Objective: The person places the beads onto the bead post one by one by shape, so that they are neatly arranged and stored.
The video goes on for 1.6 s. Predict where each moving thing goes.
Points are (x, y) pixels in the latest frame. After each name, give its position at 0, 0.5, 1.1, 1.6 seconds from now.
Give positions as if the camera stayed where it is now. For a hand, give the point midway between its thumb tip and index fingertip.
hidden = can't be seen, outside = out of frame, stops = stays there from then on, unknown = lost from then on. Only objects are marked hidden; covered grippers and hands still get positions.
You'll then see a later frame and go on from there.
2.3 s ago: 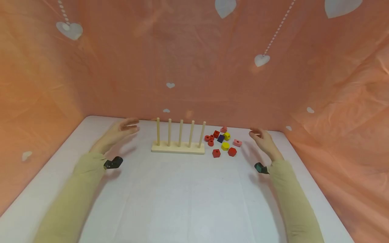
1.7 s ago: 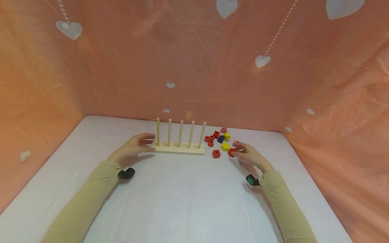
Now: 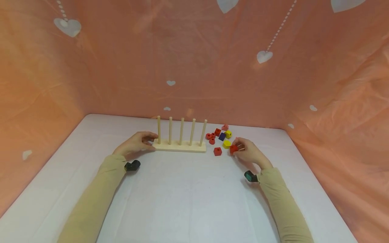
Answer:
red hexagonal bead: (233, 149) (225, 129) (184, 110) (161, 111)
right hand: (230, 150) (222, 130) (181, 111) (158, 111)

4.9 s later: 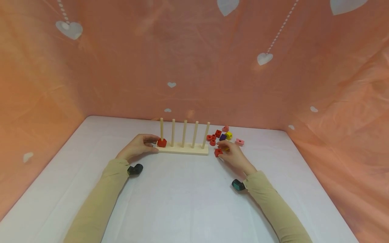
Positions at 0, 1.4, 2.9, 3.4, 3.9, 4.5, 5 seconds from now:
yellow hexagonal bead: hidden (228, 144) (231, 139) (220, 120) (202, 109) (171, 110) (161, 118)
right hand: (215, 150) (226, 144) (225, 140) (217, 119) (199, 108) (169, 109) (157, 116)

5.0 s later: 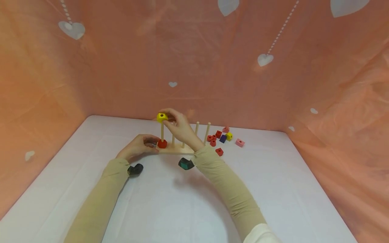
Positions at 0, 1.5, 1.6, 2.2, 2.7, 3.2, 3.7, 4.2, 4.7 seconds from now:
yellow hexagonal bead: (162, 118) (162, 139) stops
right hand: (158, 116) (161, 139) (162, 140) (179, 145) (203, 148) (226, 138) stops

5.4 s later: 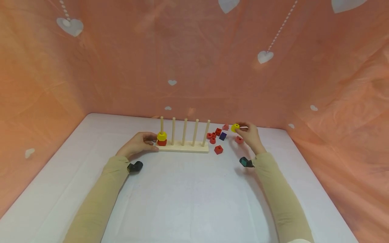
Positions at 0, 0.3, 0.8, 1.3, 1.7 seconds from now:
yellow hexagonal bead: (235, 128) (235, 122) (220, 111) (189, 105) (167, 110)
right hand: (233, 126) (233, 120) (218, 107) (187, 103) (165, 108)

